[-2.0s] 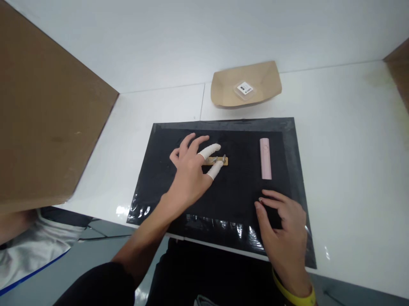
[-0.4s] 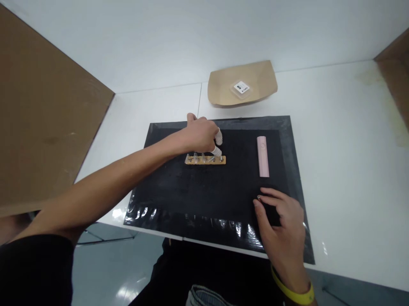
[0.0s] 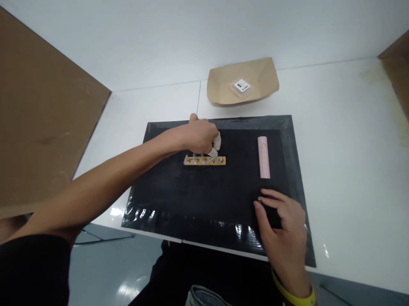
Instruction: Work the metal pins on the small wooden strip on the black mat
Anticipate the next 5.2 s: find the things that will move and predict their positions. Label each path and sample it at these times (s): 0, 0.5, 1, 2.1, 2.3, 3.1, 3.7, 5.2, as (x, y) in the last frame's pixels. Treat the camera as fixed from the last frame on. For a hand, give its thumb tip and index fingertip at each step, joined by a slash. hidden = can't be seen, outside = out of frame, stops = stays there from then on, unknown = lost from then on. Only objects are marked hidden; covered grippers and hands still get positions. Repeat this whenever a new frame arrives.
clear plastic nail tip: (222, 157) (222, 157) (220, 145) hidden hidden (221, 156) hidden (222, 169)
left hand: (207, 146)/(211, 149) (220, 141)/(220, 136) (215, 143)/(217, 145) (204, 156)/(213, 158) (208, 155)/(214, 160) (218, 167)/(215, 162) (221, 166)/(221, 163) (225, 171)/(219, 177)

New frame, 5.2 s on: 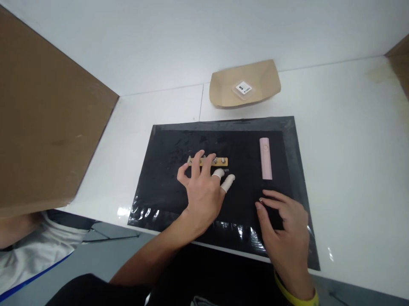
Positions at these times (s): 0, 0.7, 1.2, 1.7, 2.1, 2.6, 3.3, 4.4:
clear plastic nail tip: (226, 171) (226, 171) (226, 171) (226, 171) (226, 171) (226, 171) (226, 171) (225, 180)
left hand: (227, 172)/(222, 178) (217, 177)/(208, 158) outside/(229, 224) (132, 257)/(184, 209) (189, 202)/(182, 176) (226, 197)/(211, 165) (229, 203)/(220, 175) (222, 186)/(213, 171)
right hand: (260, 202)/(261, 201) (261, 203)/(261, 203) (240, 214)/(242, 213) (187, 201)/(184, 205) (241, 187)/(240, 187) (234, 189)/(232, 187) (231, 191)/(229, 188) (234, 199)/(233, 199)

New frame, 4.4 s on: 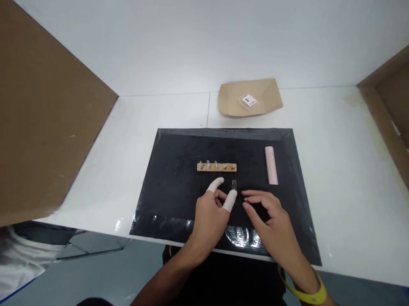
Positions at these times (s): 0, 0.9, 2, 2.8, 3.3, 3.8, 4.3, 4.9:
clear plastic nail tip: (234, 184) (239, 187) (238, 194) (238, 194) (238, 194) (237, 194) (235, 192) (232, 163)
left hand: (233, 190)/(221, 176) (234, 192)/(237, 187) (235, 199)/(233, 190) (239, 198)/(236, 191) (240, 199)/(237, 188) (238, 198)/(237, 191) (237, 191)/(238, 189) (222, 162)/(227, 169)

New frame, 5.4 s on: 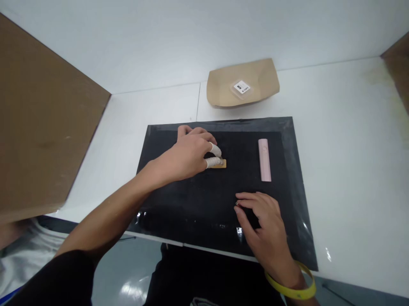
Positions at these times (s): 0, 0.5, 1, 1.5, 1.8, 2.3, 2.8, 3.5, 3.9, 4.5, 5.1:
left hand: (203, 157)/(215, 159) (218, 161)/(218, 155) (220, 162)/(219, 163) (219, 168)/(221, 167) (217, 179)/(221, 148) (223, 167)/(225, 156) (224, 160)/(219, 150) (155, 169)/(150, 154) (177, 164)/(181, 154) (207, 152)/(217, 152) (203, 147)/(206, 159)
right hand: (239, 207)/(237, 205) (239, 207)/(237, 206) (239, 206)/(237, 206) (239, 206)/(237, 205) (239, 206)/(237, 205) (239, 206)/(237, 205) (239, 206)/(237, 205) (237, 206)/(238, 206) (236, 186)/(234, 184) (232, 183)/(228, 181) (231, 183)/(227, 181)

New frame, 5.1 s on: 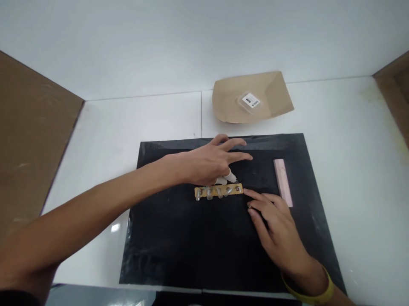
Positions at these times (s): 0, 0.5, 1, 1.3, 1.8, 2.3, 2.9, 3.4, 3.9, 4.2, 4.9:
clear plastic nail tip: (230, 180) (229, 179) (231, 179) (230, 180) (235, 173) (236, 185) (239, 187) (239, 188) (239, 189) hidden hidden
left hand: (214, 168)/(217, 181) (212, 172)/(236, 181) (215, 174)/(235, 186) (214, 170)/(226, 182) (215, 161)/(229, 175) (227, 177)/(227, 185) (230, 180)/(233, 181) unknown
right hand: (251, 210)/(246, 208) (251, 211)/(246, 208) (251, 211)/(245, 208) (250, 210)/(246, 208) (252, 211)/(247, 207) (264, 214)/(261, 212) (267, 219)/(263, 217) (263, 218)/(260, 216) stops

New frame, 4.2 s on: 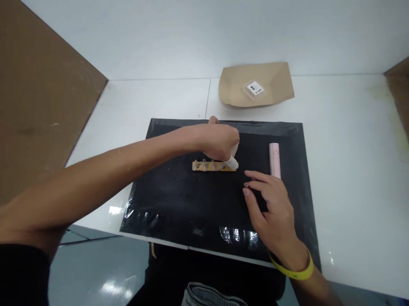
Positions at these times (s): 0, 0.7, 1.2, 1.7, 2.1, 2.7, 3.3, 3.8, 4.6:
left hand: (222, 157)/(227, 161) (228, 164)/(228, 159) (228, 169)/(232, 163) (222, 159)/(226, 163) (227, 162)/(230, 165) (222, 156)/(229, 161) (228, 158)/(230, 153) stops

